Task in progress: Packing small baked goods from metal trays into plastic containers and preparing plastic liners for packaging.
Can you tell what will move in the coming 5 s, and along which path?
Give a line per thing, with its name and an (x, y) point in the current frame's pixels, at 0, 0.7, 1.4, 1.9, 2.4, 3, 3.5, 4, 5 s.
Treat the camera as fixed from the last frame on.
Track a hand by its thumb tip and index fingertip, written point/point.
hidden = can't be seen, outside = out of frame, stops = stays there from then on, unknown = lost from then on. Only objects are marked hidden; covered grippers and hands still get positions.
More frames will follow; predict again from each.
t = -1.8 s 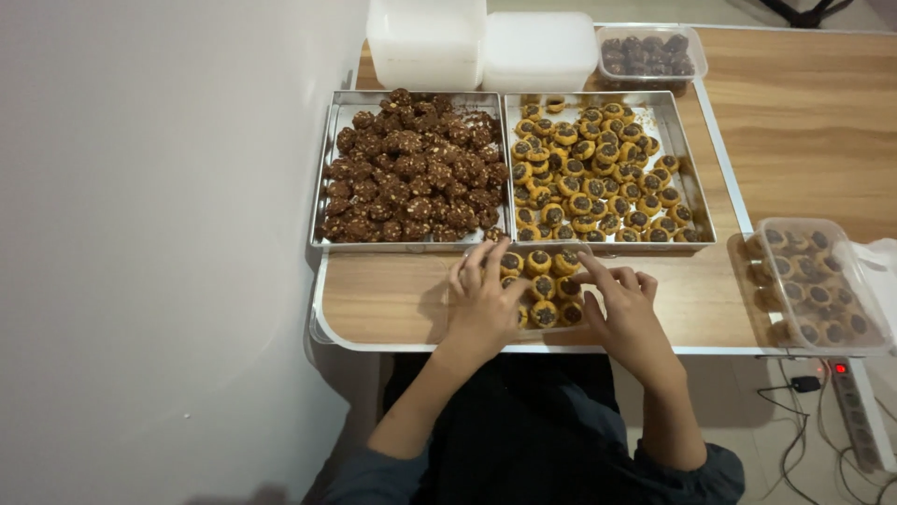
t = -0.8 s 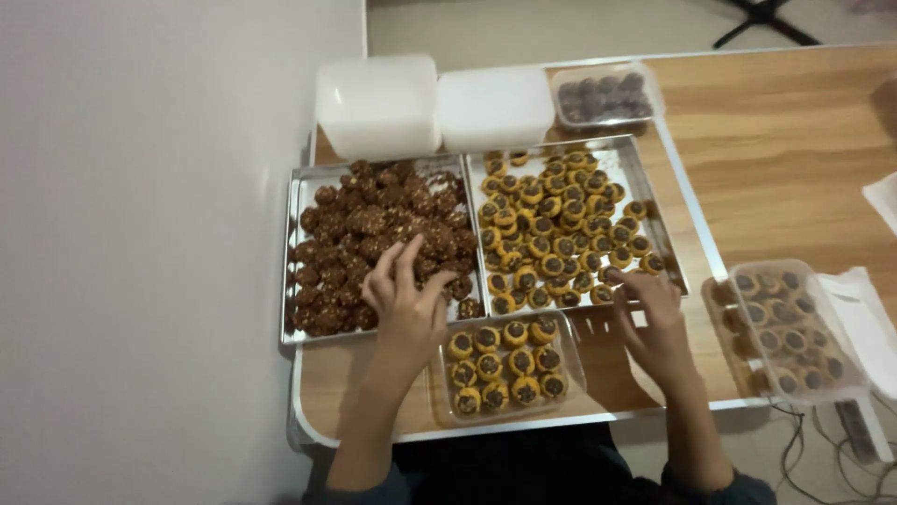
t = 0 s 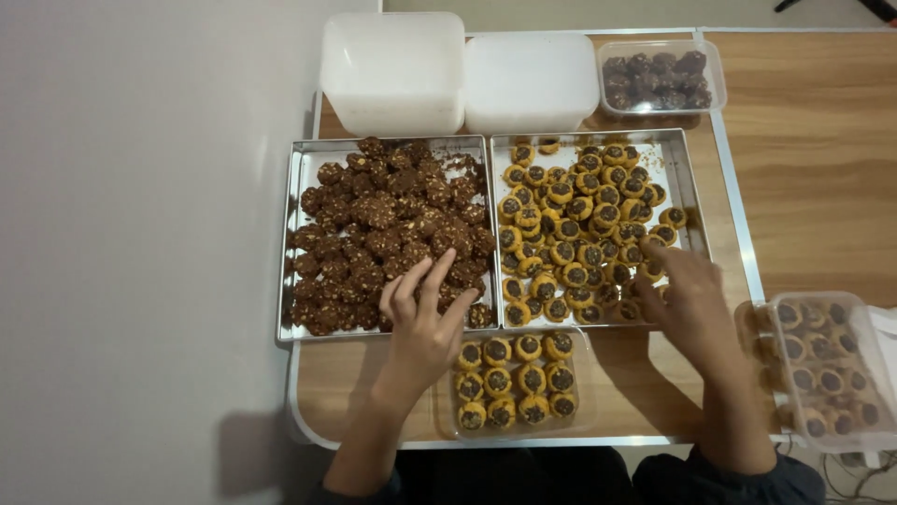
left hand: (458, 299)/(474, 292) (461, 295)/(465, 300) (459, 291)/(463, 295) stops
right hand: (640, 282)/(641, 246) (663, 195)/(673, 170) (623, 194)/(643, 157) (656, 174)/(670, 138) (615, 159)/(634, 128) (605, 161)/(626, 131) (670, 192)/(690, 138) (663, 188)/(678, 141) (667, 213)/(672, 164)

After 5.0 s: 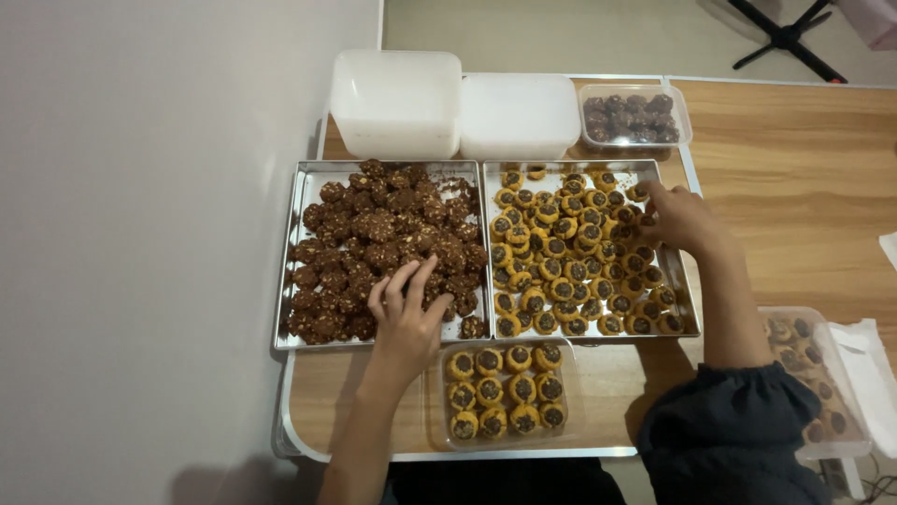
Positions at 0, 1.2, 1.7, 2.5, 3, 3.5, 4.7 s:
right hand: (639, 237)/(642, 193) (595, 216)/(604, 174) (577, 245)/(594, 206) (539, 187)/(577, 149) (602, 176)/(624, 146) (597, 182)/(617, 174) (581, 228)/(595, 192)

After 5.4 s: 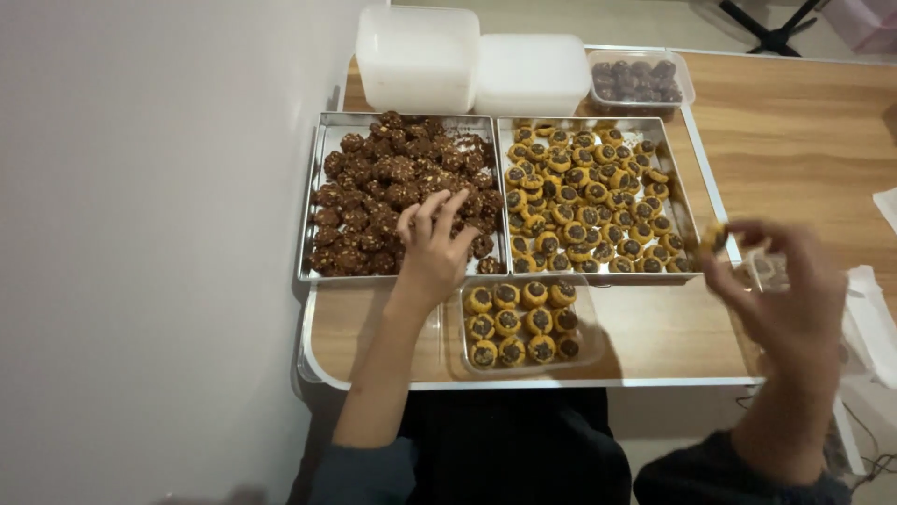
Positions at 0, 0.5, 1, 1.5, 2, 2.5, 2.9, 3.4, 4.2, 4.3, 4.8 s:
yellow cookie with chocolate center: (713, 238) (590, 312) (580, 341) (580, 344) (572, 346) (571, 345) (571, 345) (571, 345) (571, 345) (571, 345) hidden
white paper tissue: (869, 320) (869, 320) (869, 320) (869, 320) (869, 320) (869, 320) (869, 320) (869, 320) (867, 313) (867, 311) outside
left hand: (465, 238)/(473, 237) (468, 247)/(481, 247) (477, 255)/(489, 251) (478, 260)/(490, 256) (482, 260)/(492, 257) (481, 245)/(489, 254) (489, 243)/(492, 247) (442, 256)/(432, 248) (893, 373)/(894, 369) outside outside
right hand: (708, 257)/(738, 232) (592, 328)/(592, 305) (587, 360)/(578, 332) (577, 364)/(579, 327) (585, 347)/(578, 325) (566, 332)/(573, 294) (568, 327)/(575, 293) (613, 352)/(613, 330) (859, 376)/(883, 363) (851, 367)/(876, 357) outside

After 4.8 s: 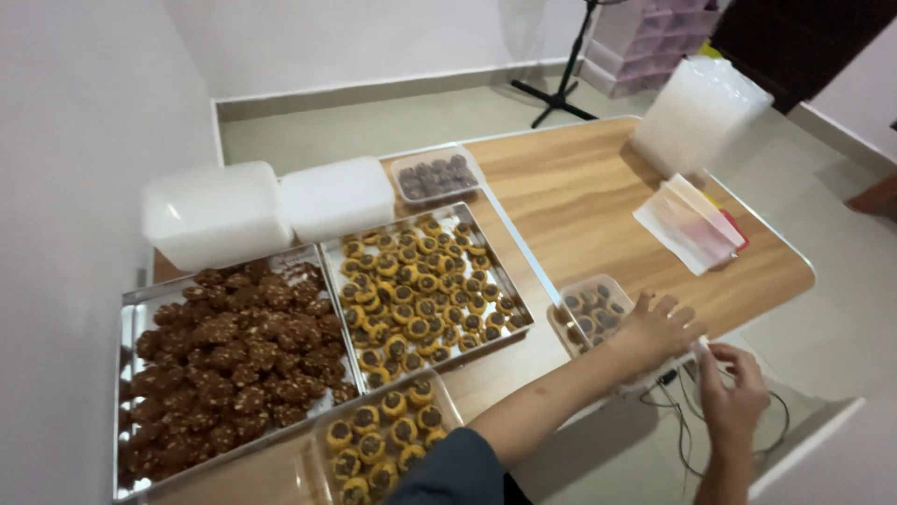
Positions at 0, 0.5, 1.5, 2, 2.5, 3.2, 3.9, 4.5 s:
clear plastic container of yellow cookies: (388, 442) (388, 442) (391, 449) (394, 450) (465, 423) (526, 386) stops
yellow cookie with chocolate center: hidden hidden (440, 455) (442, 454) (512, 435) (569, 396) stops
white paper tissue: (694, 346) (627, 353) (543, 403) (483, 426) (561, 428) (615, 420) (645, 410) (556, 396)
left hand: (681, 339)/(700, 327) (621, 335)/(623, 323) (311, 485)/(312, 467) (325, 479)/(331, 483) (403, 440)/(405, 442) (476, 399)/(479, 405) (394, 431)/(390, 433) outside
right hand: (704, 349)/(710, 354) (658, 329)/(651, 329) (523, 409)/(503, 392) (471, 426)/(467, 427) (552, 415)/(549, 423) (609, 414)/(608, 418) (652, 410)/(642, 416) (565, 417)/(573, 373)

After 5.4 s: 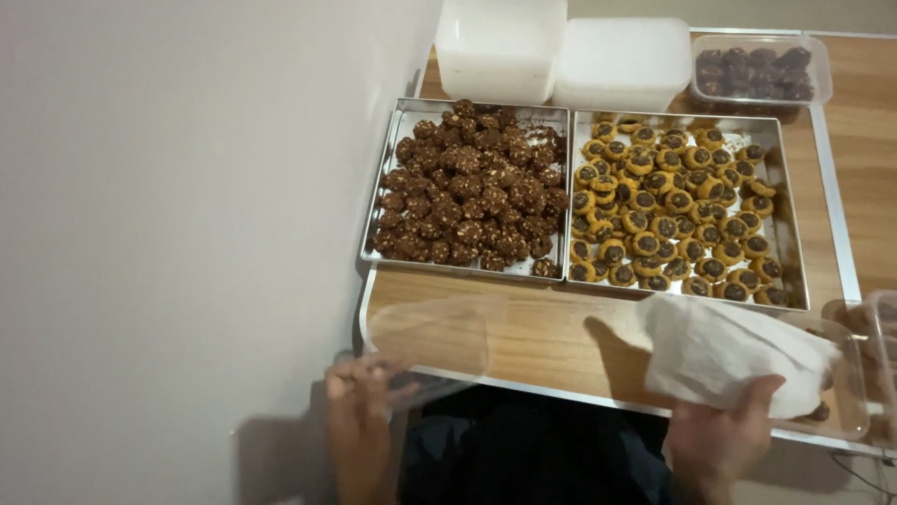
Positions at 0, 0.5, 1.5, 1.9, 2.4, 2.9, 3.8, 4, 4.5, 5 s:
white paper tissue: (736, 356) (541, 339) (575, 304) (578, 337) (611, 311) (596, 311) (607, 332) (594, 316) (563, 367) (558, 374)
clear plastic lid: (428, 348) (572, 285) (671, 217) (640, 268) (594, 276) (581, 301) (613, 319) (593, 319) (558, 283) (528, 276)
left hand: (382, 368)/(379, 371) (530, 339)/(515, 314) (666, 410)/(735, 401) (479, 267)/(553, 276) (550, 327)/(555, 255) (548, 359)/(531, 267) (578, 365)/(574, 290) (564, 359)/(550, 284) (537, 340)/(511, 274) (532, 329)/(482, 269)
right hand: (741, 376)/(753, 366) (531, 361)/(543, 305) (543, 335)/(543, 282) (556, 364)/(531, 332) (565, 355)/(577, 300) (575, 342)/(566, 298) (582, 355)/(576, 309) (567, 341)/(567, 288) (547, 391)/(542, 341) (547, 407)/(536, 359)

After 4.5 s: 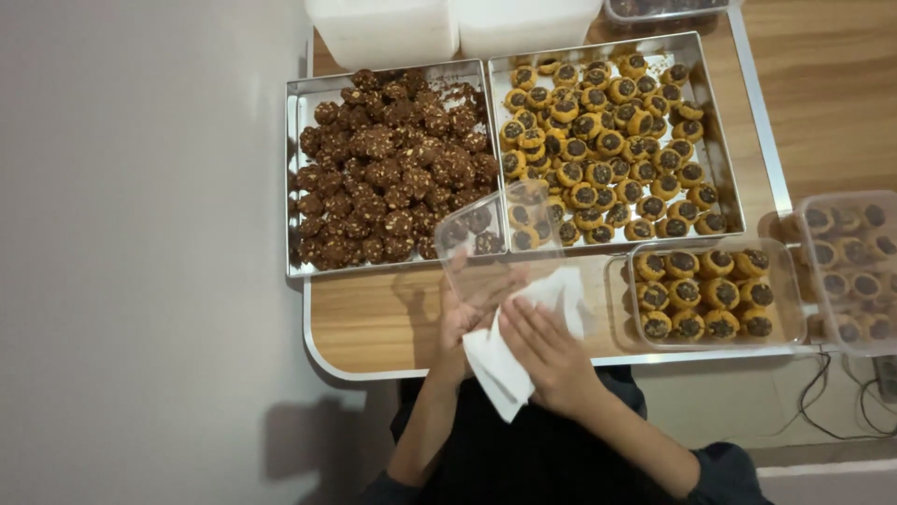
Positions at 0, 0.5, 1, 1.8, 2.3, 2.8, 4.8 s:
white paper tissue: (524, 341) (521, 349) (522, 326) (613, 288) (569, 290) (583, 342) (584, 362)
clear plastic lid: (505, 255) (471, 259) (520, 271) (567, 309) (567, 336) (546, 308) (544, 356)
left hand: (493, 320)/(455, 255) (485, 314)/(420, 262) (509, 340)/(475, 286) (529, 350)/(563, 345) (587, 380)/(605, 386) (522, 379)/(532, 343) (565, 429)/(560, 392)
right hand: (513, 369)/(499, 319) (516, 385)/(497, 339) (495, 354)/(494, 297) (645, 312)/(612, 311) (620, 304)/(568, 288) (554, 381)/(559, 324) (540, 394)/(534, 345)

